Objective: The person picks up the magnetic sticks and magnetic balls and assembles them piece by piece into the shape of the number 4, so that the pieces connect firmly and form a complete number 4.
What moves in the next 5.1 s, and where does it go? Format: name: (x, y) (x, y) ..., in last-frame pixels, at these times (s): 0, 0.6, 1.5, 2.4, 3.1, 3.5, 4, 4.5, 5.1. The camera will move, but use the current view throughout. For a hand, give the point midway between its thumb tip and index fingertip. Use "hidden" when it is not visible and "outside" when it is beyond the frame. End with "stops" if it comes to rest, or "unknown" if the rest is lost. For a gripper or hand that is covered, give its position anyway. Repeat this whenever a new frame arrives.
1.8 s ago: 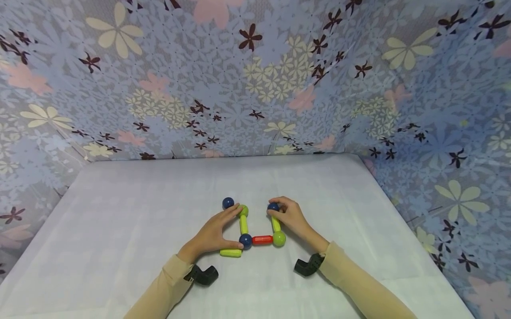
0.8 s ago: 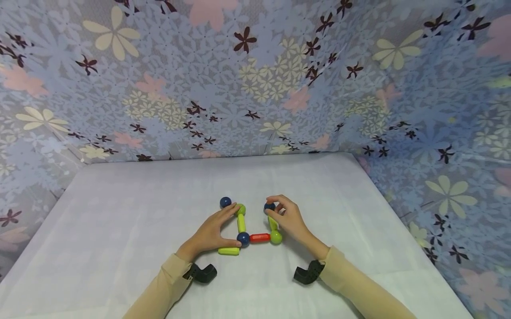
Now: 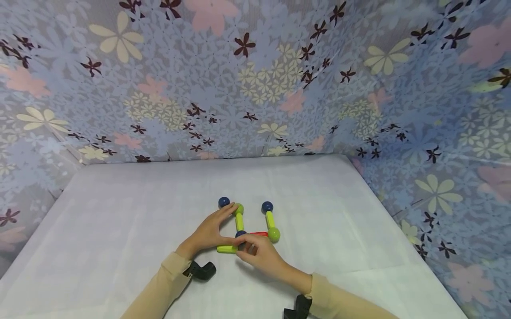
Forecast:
lime green magnetic stick: (228, 249) (227, 250) (228, 258) (234, 264) (228, 269) (232, 272) (248, 266) (266, 258) (277, 252)
right hand: (241, 246) (239, 252) (236, 258) (237, 262) (231, 268) (234, 272) (250, 272) (267, 264) (278, 257)

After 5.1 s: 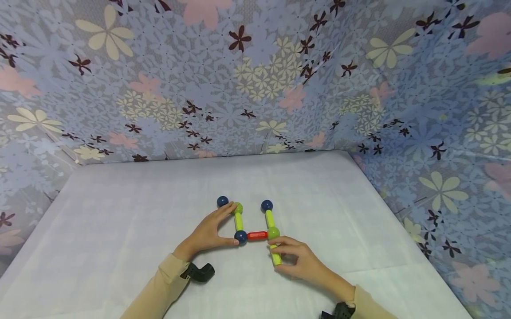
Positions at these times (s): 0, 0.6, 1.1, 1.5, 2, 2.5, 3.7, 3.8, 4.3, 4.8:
dark blue magnetic ball: (223, 202) (223, 202) (223, 202) (223, 202) (223, 202) (223, 202) (221, 204) (221, 203) (228, 200) (240, 209)
right hand: (277, 258) (279, 256) (283, 244) (269, 228) (250, 205) (237, 199) (225, 198) (225, 198) (233, 196) (245, 205)

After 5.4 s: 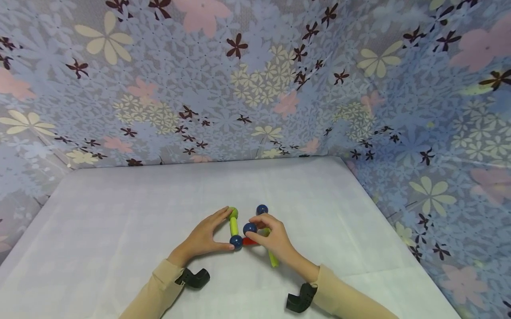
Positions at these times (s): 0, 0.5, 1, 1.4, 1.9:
dark blue magnetic ball: (250, 229) (256, 244) (267, 261) (278, 271) (278, 274)
right hand: (254, 226) (260, 241) (270, 257) (279, 267) (280, 270)

